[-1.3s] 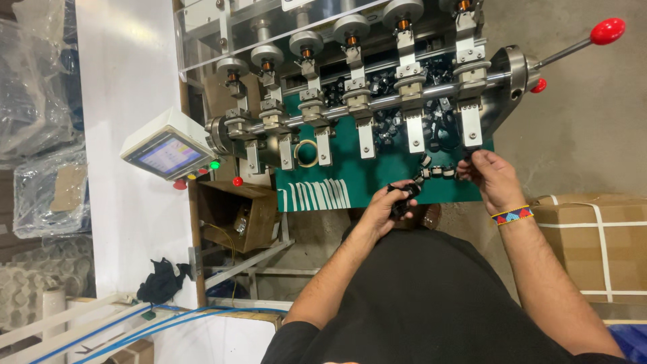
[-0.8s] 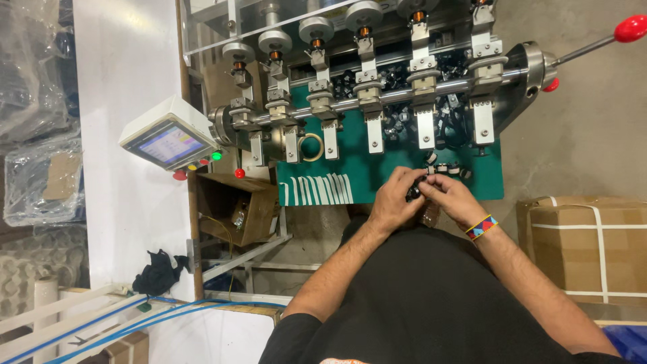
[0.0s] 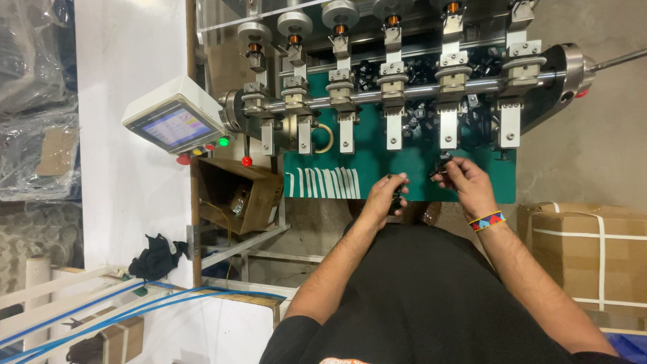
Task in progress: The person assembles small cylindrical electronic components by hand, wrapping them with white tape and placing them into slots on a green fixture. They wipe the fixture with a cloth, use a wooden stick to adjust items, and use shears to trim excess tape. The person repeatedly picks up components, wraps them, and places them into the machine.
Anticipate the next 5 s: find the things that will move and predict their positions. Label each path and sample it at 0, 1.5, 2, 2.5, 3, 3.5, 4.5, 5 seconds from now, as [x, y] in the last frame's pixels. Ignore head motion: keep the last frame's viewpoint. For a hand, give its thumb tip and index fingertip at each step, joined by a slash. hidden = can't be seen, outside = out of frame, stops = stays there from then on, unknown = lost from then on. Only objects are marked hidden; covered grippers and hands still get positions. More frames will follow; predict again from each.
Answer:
black plastic bobbin: hidden [352, 180] [349, 163] stops
black plastic bobbin: hidden hidden [322, 190] [316, 179] [305, 175] [305, 162] stops
black plastic bobbin: [396, 202] [338, 191] [321, 194] [304, 189] [286, 184] [286, 186] [262, 162] [265, 159]
left hand: [402, 174]/[407, 181] [375, 191]/[373, 175] [343, 175]/[349, 175] [344, 185]/[350, 178] [332, 193]/[330, 172] [311, 182]/[319, 182] [298, 191]/[305, 193] [312, 200]/[315, 203]
right hand: [450, 162]/[443, 161] [401, 168]/[393, 169] [377, 169]/[373, 170] [380, 165]/[376, 167] [343, 185]/[343, 183] [343, 163]/[337, 168] [298, 167]/[301, 166] [312, 188]/[317, 180]

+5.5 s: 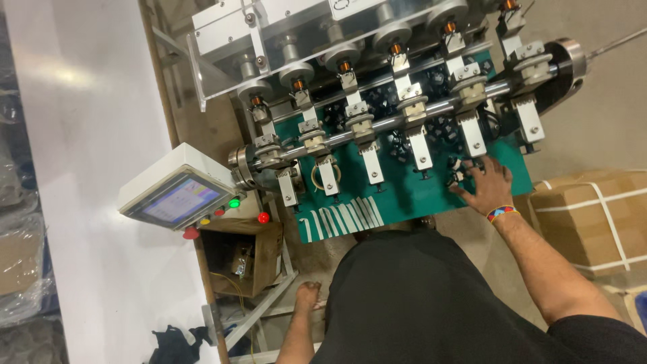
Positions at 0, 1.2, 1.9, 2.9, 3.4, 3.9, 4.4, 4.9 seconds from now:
black cloth: [177, 346] [177, 346] [177, 346] [177, 346] [177, 346] [177, 346] [177, 346] [157, 357]
bunch of taped coils: [462, 173] [457, 179] [459, 175] [431, 182] [329, 307] outside outside outside
left hand: [325, 272]/[324, 283] [387, 308]/[384, 312] [383, 313]/[380, 314] [374, 326]/[374, 325] [360, 311]/[358, 309] [338, 324]/[336, 322] [195, 339]/[183, 341] [155, 351]/[141, 355]
right hand: [449, 189]/[465, 164] [455, 193]/[446, 172] [459, 192]/[446, 169] [416, 185]/[417, 175] [338, 313]/[323, 299] outside [332, 250]/[331, 234] [374, 277]/[373, 262]

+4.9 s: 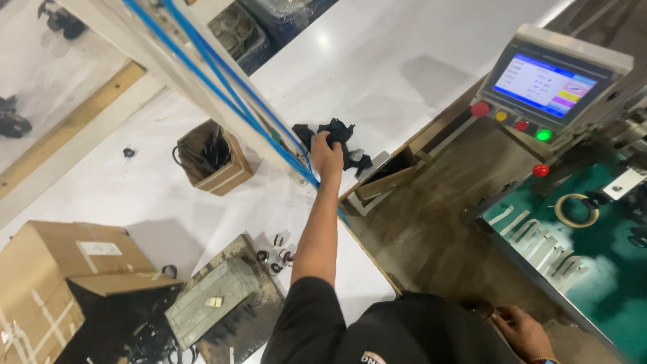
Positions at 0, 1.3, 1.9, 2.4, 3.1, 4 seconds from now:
black cloth: [334, 142] [540, 247] [469, 236] [475, 227] [489, 241] outside
left hand: [338, 137]/[331, 128] [570, 247]/[560, 211] [467, 217]/[475, 212] [481, 237]/[481, 221] [480, 228]/[483, 228] outside
right hand: [489, 310]/[496, 302] [532, 241]/[504, 226] [470, 263]/[466, 232] [477, 238]/[475, 220] [474, 252]/[469, 248] outside

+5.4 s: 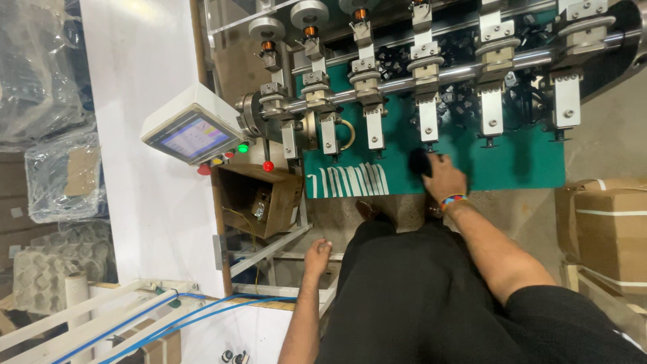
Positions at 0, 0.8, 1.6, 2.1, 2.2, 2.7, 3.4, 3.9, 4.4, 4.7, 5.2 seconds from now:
black cloth: [423, 165] [425, 169] [438, 172] [378, 187] [370, 191] [181, 247] [185, 256] stops
roll of white tape: [340, 134] [340, 134] [340, 134] [340, 134] [340, 134] [340, 134] [352, 166] [430, 205] [468, 217] stops
left hand: [334, 235]/[329, 232] [348, 240]/[342, 238] [374, 207]/[362, 193] [365, 196]/[360, 182] [350, 193]/[346, 186] [170, 248]/[165, 253] [346, 198]/[347, 190] [418, 181]/[422, 186] [462, 193]/[469, 199] [459, 196]/[460, 193] [465, 208]/[461, 198]
right hand: [419, 175]/[427, 149] [408, 170]/[409, 142] [444, 154]/[442, 151] [366, 194]/[375, 191] [357, 198]/[364, 193] [345, 153]/[343, 135] [354, 160]/[363, 159] [422, 212]/[425, 209] [475, 231]/[465, 216] [475, 239]/[466, 232] [470, 238]/[463, 231]

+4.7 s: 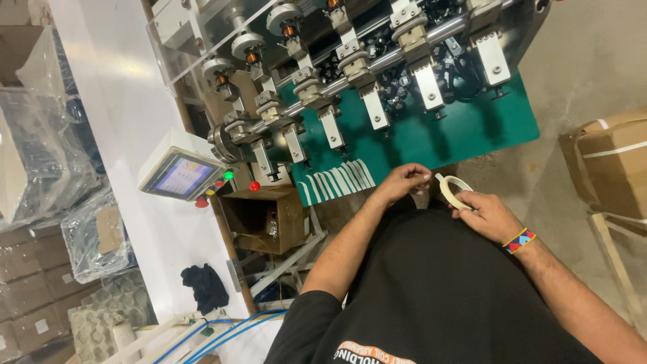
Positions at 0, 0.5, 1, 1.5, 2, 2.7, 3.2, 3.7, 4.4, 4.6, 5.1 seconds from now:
roll of white tape: [457, 193] [454, 194] [460, 194] [453, 181] [445, 195] [440, 187] [441, 194] [435, 184] [435, 195] [430, 184] [427, 192]
white tape strip: hidden hidden [451, 175] [444, 157] [442, 152] stops
white tape strip: hidden hidden hidden hidden hidden hidden [432, 171] [427, 156] stops
left hand: [436, 173]/[439, 169] [446, 182]/[442, 173] [450, 163]/[442, 157] [441, 140]/[438, 132] [448, 190]/[439, 182] [433, 161]/[421, 139] [429, 152]/[423, 145] [424, 165]/[412, 144] [421, 150]/[413, 140] [418, 160]/[403, 144] [414, 150]/[408, 148]
right hand: [463, 210]/[454, 205] [460, 210]/[453, 205] [459, 187]/[450, 195] [449, 162]/[443, 181] [428, 193]/[434, 187] [425, 182]/[435, 187] [437, 175]/[430, 189] [425, 177]/[433, 194] [423, 166]/[418, 185] [416, 171]/[424, 186] [422, 174]/[412, 189]

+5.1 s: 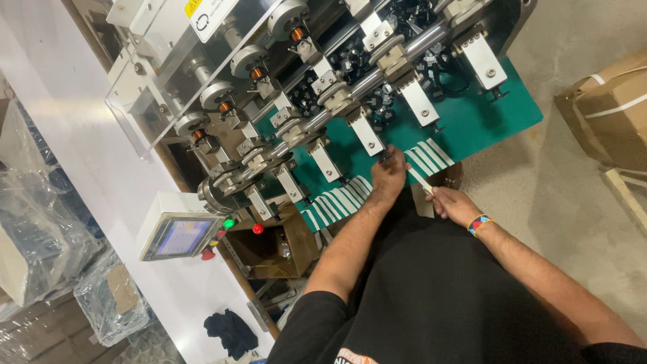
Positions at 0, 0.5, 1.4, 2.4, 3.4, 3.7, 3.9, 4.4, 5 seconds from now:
roll of white tape: [435, 197] [429, 194] [427, 194] [410, 204] [401, 214] [408, 204] [406, 205] [408, 218] [403, 208]
left hand: [411, 155]/[404, 154] [422, 185]/[407, 173] [403, 177]/[388, 165] [415, 205]/[402, 196] [400, 206]/[390, 202] [384, 165]/[378, 164] [381, 171]/[373, 156] [387, 182]/[374, 176] [379, 167]/[372, 161]
right hand: [426, 181]/[418, 197] [411, 195]/[420, 194] [409, 188]/[422, 208] [395, 211]/[400, 204] [383, 216]/[388, 208] [401, 187]/[398, 199] [390, 196]/[403, 206] [395, 220]/[400, 212] [393, 192]/[394, 204]

